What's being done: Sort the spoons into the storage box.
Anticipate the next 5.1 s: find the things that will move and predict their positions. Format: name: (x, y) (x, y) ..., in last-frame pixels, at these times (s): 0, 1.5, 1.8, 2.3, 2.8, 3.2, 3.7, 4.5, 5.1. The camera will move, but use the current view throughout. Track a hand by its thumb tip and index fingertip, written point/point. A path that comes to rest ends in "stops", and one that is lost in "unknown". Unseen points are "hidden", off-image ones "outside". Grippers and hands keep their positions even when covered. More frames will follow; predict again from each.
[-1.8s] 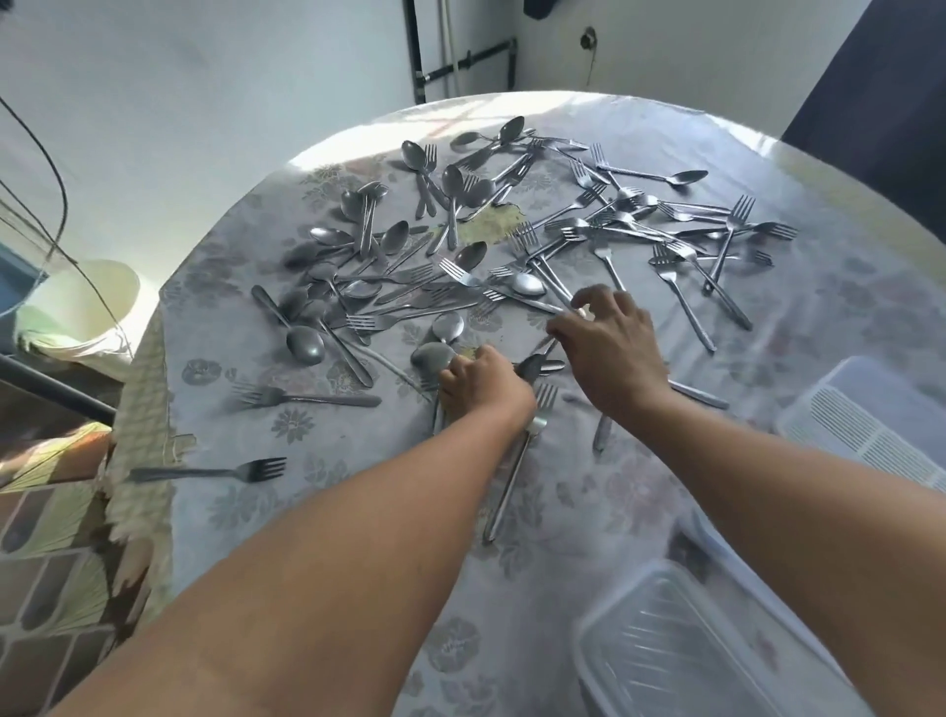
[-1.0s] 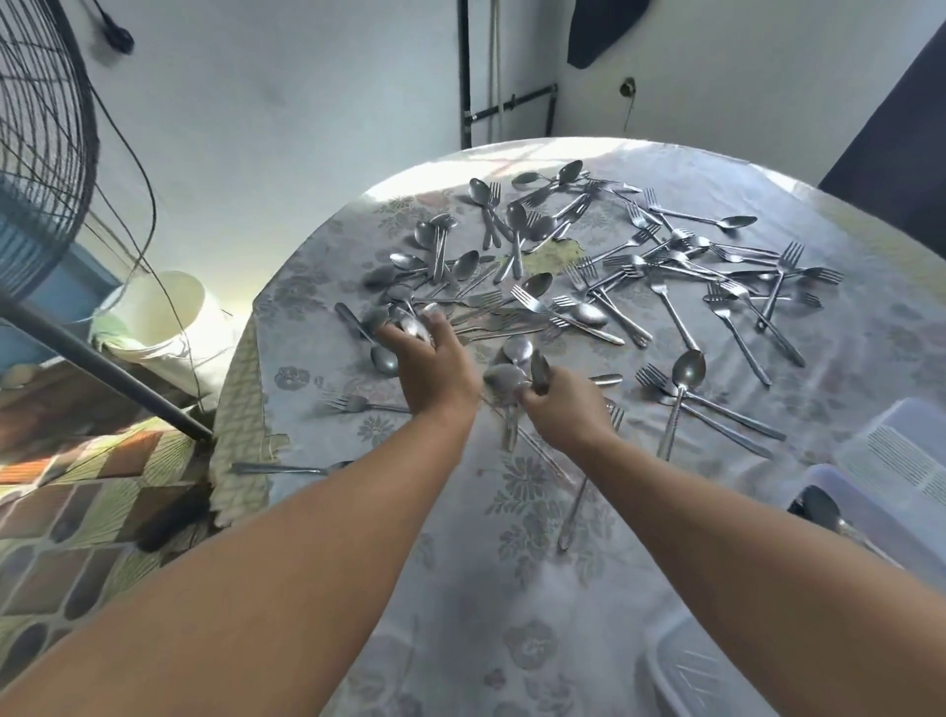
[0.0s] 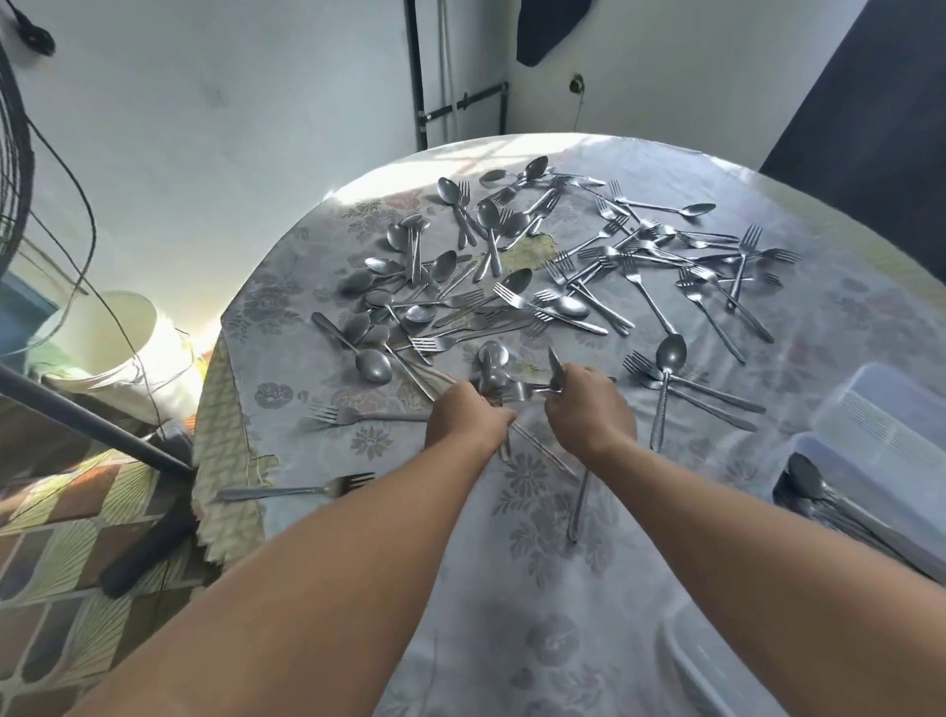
bunch of metal spoons: (485, 381) (485, 429) (540, 391) (591, 384) (551, 357) (405, 345) (401, 359) (489, 396) (675, 469)
bunch of metal spoons: (559, 375) (568, 415) (644, 390) (665, 393) (639, 377) (531, 370) (518, 385) (600, 406) (772, 480)
left hand: (512, 410)/(488, 408) (492, 427)/(516, 432) (547, 402)/(566, 416) (603, 407)/(609, 408) (562, 358)/(568, 385) (436, 351)/(419, 368) (409, 384)/(413, 387) (496, 398)/(505, 398) (687, 487)/(701, 480)
right hand: (556, 391)/(557, 387) (539, 403)/(547, 431) (622, 384)/(645, 393) (648, 417)/(674, 419) (632, 392)/(640, 395) (522, 380)/(518, 383) (506, 396)/(505, 401) (588, 407)/(589, 421) (757, 484)/(759, 510)

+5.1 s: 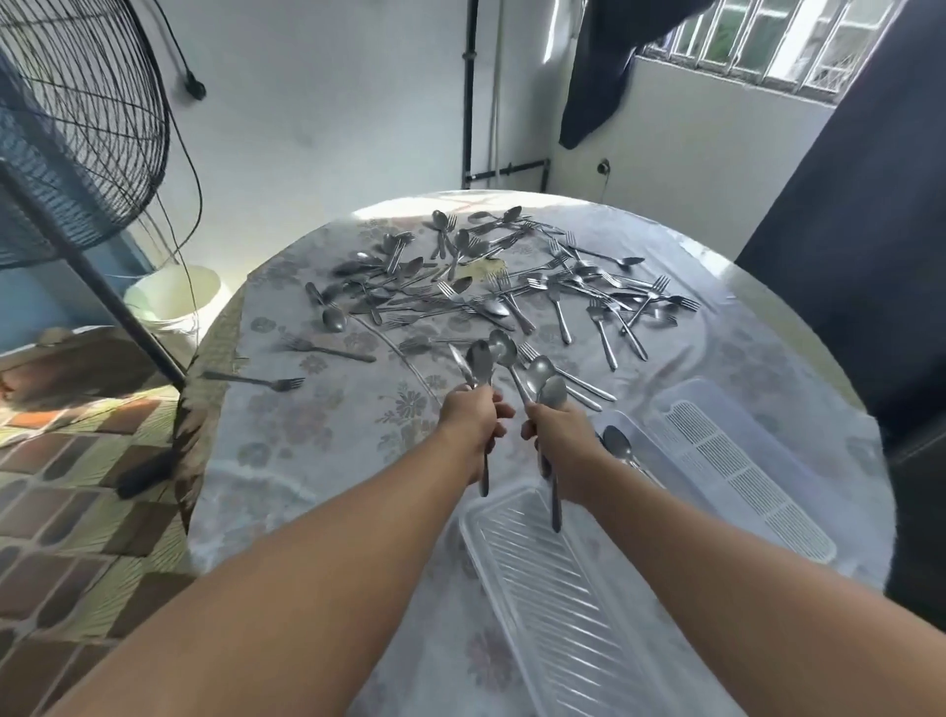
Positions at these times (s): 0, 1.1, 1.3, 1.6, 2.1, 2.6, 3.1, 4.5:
bunch of metal spoons: (479, 387) (609, 468) (601, 473) (625, 470) (626, 475) (645, 492) (617, 486) hidden
bunch of metal spoons: (541, 405) (642, 500) (639, 500) (635, 483) hidden hidden hidden hidden
left hand: (483, 400)/(498, 401) (616, 482)/(625, 497) (614, 489)/(615, 501) (627, 487)/(634, 505) (634, 477)/(626, 483) (655, 464)/(636, 472) (618, 470)/(606, 481) (622, 476)/(622, 485)
right hand: (533, 408)/(527, 423) (648, 523)/(660, 542) (652, 512)/(658, 535) (635, 485)/(638, 506) (635, 462)/(617, 468) (645, 461)/(630, 464) (641, 475)/(635, 490) (657, 476)/(658, 460)

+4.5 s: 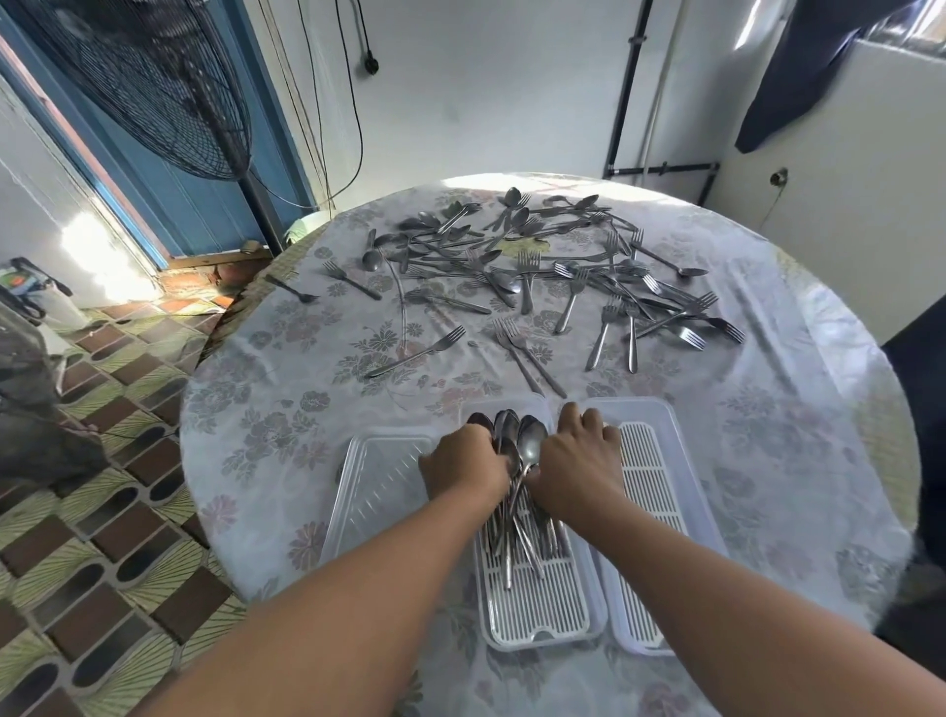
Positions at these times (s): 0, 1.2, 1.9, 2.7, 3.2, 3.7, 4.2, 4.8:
left hand: (500, 454)/(489, 459) (529, 512)/(505, 464) (525, 488)/(514, 438) (505, 478)/(491, 452) (463, 376)/(454, 382) (313, 321)/(314, 332) (324, 276)/(322, 286) (363, 239)/(372, 244)
right hand: (535, 468)/(553, 458) (518, 457)/(543, 434) (521, 452)/(526, 426) (521, 458)/(533, 419) (477, 374)/(496, 352) (356, 321)/(374, 327) (353, 275)/(363, 284) (379, 246)/(384, 250)

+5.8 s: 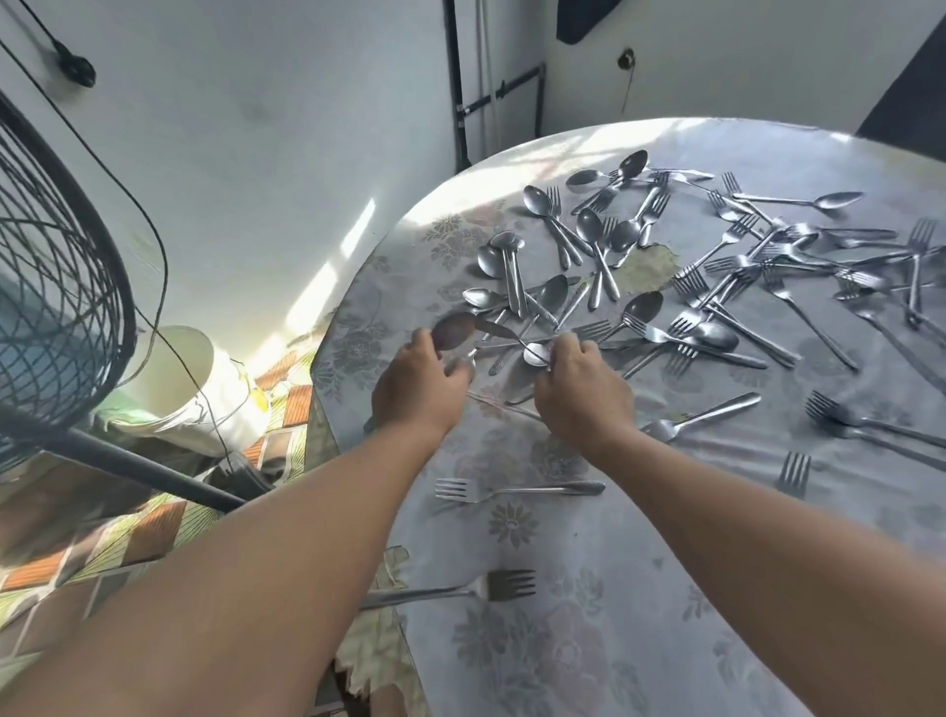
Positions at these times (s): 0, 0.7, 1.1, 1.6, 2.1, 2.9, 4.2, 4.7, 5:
bunch of metal spoons: (455, 337) (443, 330) (405, 279) (433, 300) (445, 326) (573, 389) outside outside outside
metal spoon: (535, 355) (510, 320) (542, 293) (526, 313) (507, 325) (710, 458) outside outside outside
left hand: (460, 357)/(435, 353) (438, 335)/(433, 351) (416, 286)/(411, 294) (432, 310)/(433, 323) (441, 338)/(443, 349) (572, 386)/(572, 396) outside outside outside
right hand: (549, 365)/(558, 365) (535, 332)/(545, 334) (555, 271)/(554, 283) (503, 349)/(531, 360) (522, 376)/(523, 376) (702, 437)/(695, 436) outside outside outside

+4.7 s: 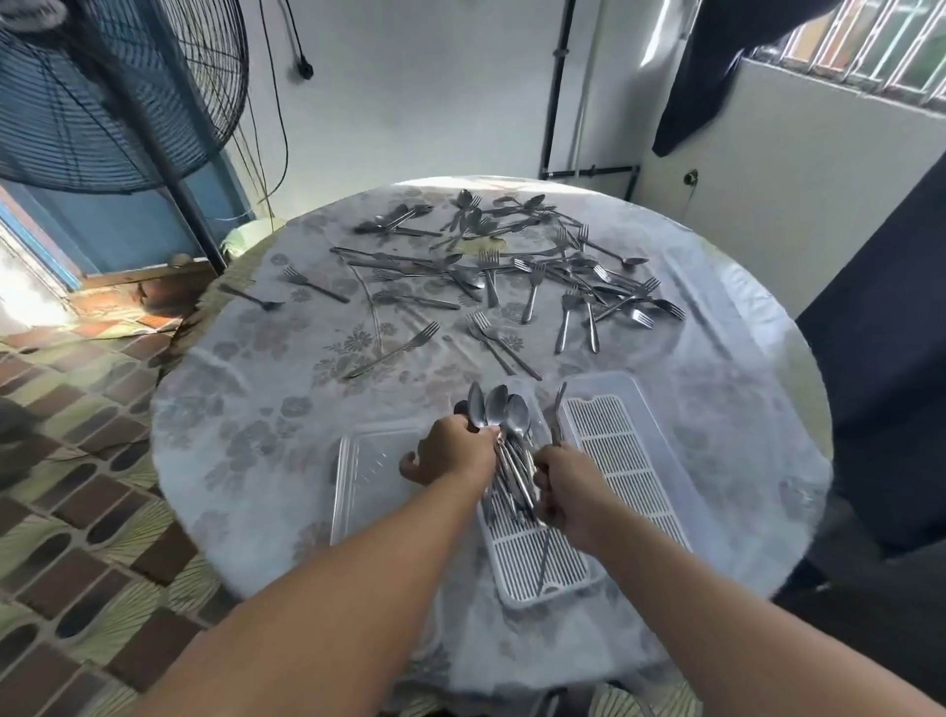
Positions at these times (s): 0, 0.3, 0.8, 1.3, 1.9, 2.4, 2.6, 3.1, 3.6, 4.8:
metal spoon: (553, 458) (541, 439) (506, 435) (503, 430) hidden hidden hidden hidden hidden hidden
left hand: (493, 423)/(477, 448) (491, 430)/(473, 437) (493, 440)/(483, 437) (483, 428)/(476, 417) (475, 414)/(465, 418) (508, 465)/(485, 431) (502, 469)/(472, 420) (510, 459)/(491, 417) (491, 423)/(484, 410) (274, 277)/(272, 286)
right hand: (543, 468)/(536, 464) (528, 453)/(520, 465) (508, 449)/(503, 433) (504, 435)/(494, 443) (524, 469)/(510, 409) (500, 465)/(508, 431) (506, 460)/(502, 414) (507, 443)/(500, 380) (495, 432)/(486, 397) (318, 279)/(320, 284)

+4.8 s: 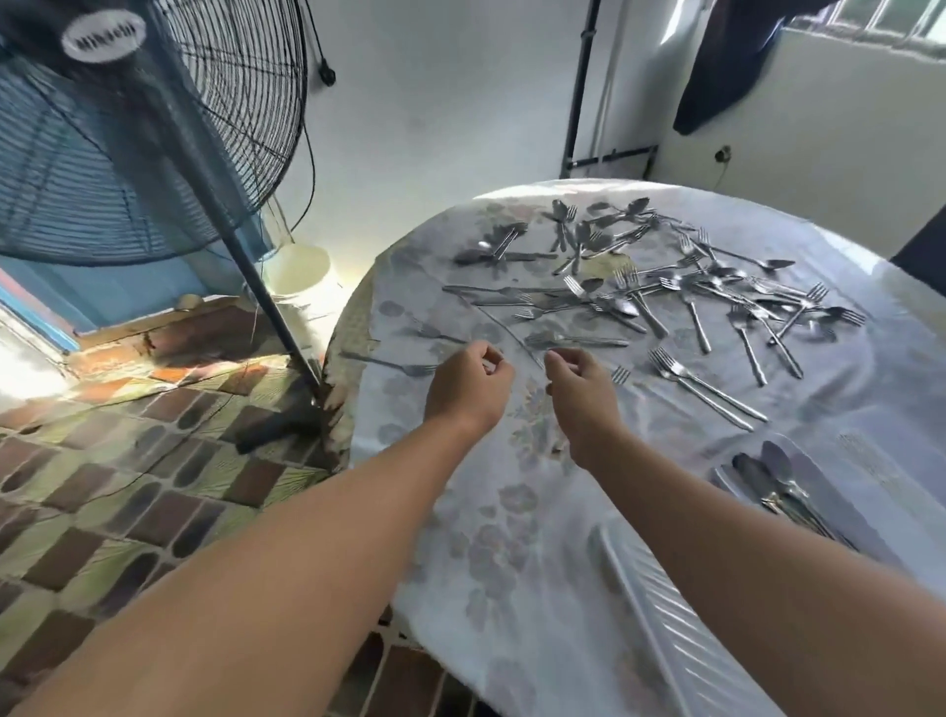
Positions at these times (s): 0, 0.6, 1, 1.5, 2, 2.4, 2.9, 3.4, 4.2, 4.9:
bunch of metal spoons: hidden (495, 238) (495, 238) (495, 238) (496, 239) (498, 250) (482, 241) (473, 232) (479, 235) (497, 253)
bunch of metal spoons: hidden (578, 284) (578, 284) (578, 284) (563, 284) (563, 280) (521, 262) (524, 237) (512, 241) (567, 272)
left hand: (503, 357)/(499, 367) (500, 280)/(497, 284) (519, 273)/(514, 278) (467, 250)/(470, 251) (507, 261)/(509, 265) (484, 262)/(484, 253) (472, 249)/(476, 253) (469, 247)/(469, 248) (492, 230)/(490, 248) (509, 264)/(511, 272)
right hand: (551, 351)/(545, 355) (521, 286)/(522, 291) (529, 269)/(531, 273) (541, 286)/(531, 277) (508, 279)/(512, 281) (519, 278)/(540, 274) (511, 281)/(515, 287) (506, 246)/(524, 257) (507, 251)/(500, 257) (559, 287)/(545, 282)

